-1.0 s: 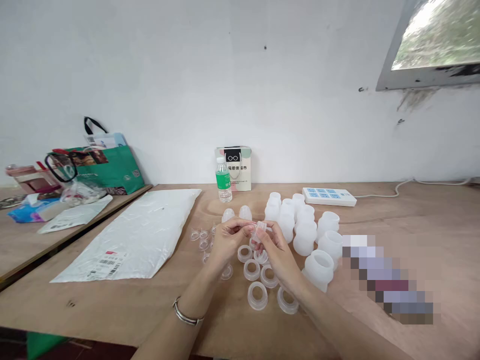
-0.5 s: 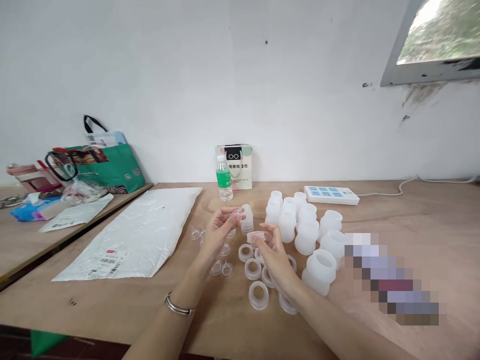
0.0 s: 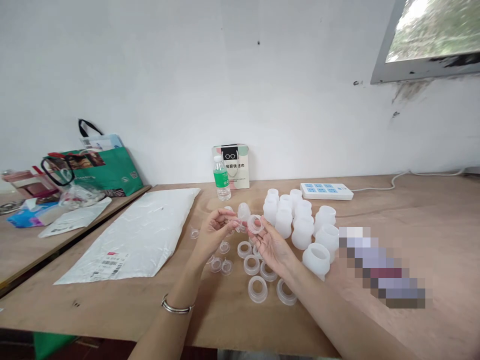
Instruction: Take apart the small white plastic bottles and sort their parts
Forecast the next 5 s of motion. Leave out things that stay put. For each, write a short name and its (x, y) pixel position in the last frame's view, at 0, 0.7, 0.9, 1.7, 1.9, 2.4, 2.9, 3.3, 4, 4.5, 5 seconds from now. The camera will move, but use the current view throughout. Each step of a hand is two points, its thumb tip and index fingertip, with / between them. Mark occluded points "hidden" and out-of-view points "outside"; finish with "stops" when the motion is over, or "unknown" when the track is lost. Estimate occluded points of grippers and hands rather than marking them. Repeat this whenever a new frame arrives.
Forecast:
translucent plastic screw ring: (255, 224) (249, 229) (249, 231) (247, 228) (245, 219) (251, 174) (253, 179) (257, 183) (275, 191) (265, 188) (280, 175)
clear silicone bottle nipple: (239, 226) (248, 234) (247, 235) (245, 228) (245, 219) (249, 174) (252, 178) (257, 182) (275, 190) (266, 188) (280, 174)
left hand: (241, 222)/(237, 216) (253, 243)/(251, 238) (251, 240)/(251, 237) (245, 230)/(245, 229) (243, 219)/(244, 218) (245, 169)/(243, 176) (247, 171)/(237, 149) (254, 174)/(252, 170) (279, 205)/(286, 177) (274, 200)/(268, 177) (289, 191)/(282, 161)
right hand: (259, 216)/(257, 221) (256, 225)/(254, 226) (256, 226)/(253, 226) (254, 225)/(251, 216) (253, 212)/(249, 209) (265, 163)/(251, 164) (265, 168)/(248, 169) (258, 186)/(251, 176) (271, 185)/(267, 193) (274, 187)/(273, 194) (287, 164)/(276, 161)

